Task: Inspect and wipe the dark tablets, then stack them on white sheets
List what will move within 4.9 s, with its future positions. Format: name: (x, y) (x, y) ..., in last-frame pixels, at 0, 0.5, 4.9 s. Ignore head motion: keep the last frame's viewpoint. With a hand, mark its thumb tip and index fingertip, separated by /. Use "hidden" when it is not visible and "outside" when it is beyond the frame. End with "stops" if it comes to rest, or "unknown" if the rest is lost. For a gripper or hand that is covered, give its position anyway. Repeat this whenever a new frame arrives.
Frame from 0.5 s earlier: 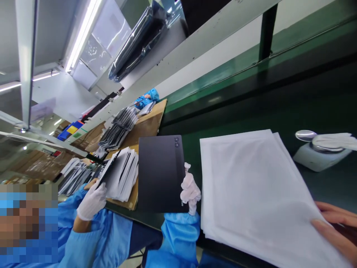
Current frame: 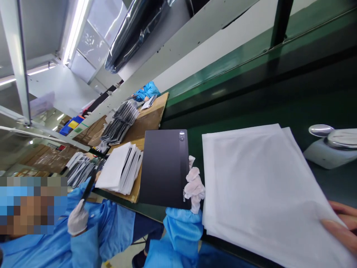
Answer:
dark tablet: hidden (164, 171) (263, 187)

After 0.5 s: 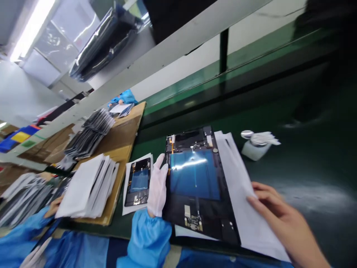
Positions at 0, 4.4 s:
dark tablet: (138, 182) (216, 183)
left hand: (164, 169)/(161, 156) (183, 168)/(186, 163)

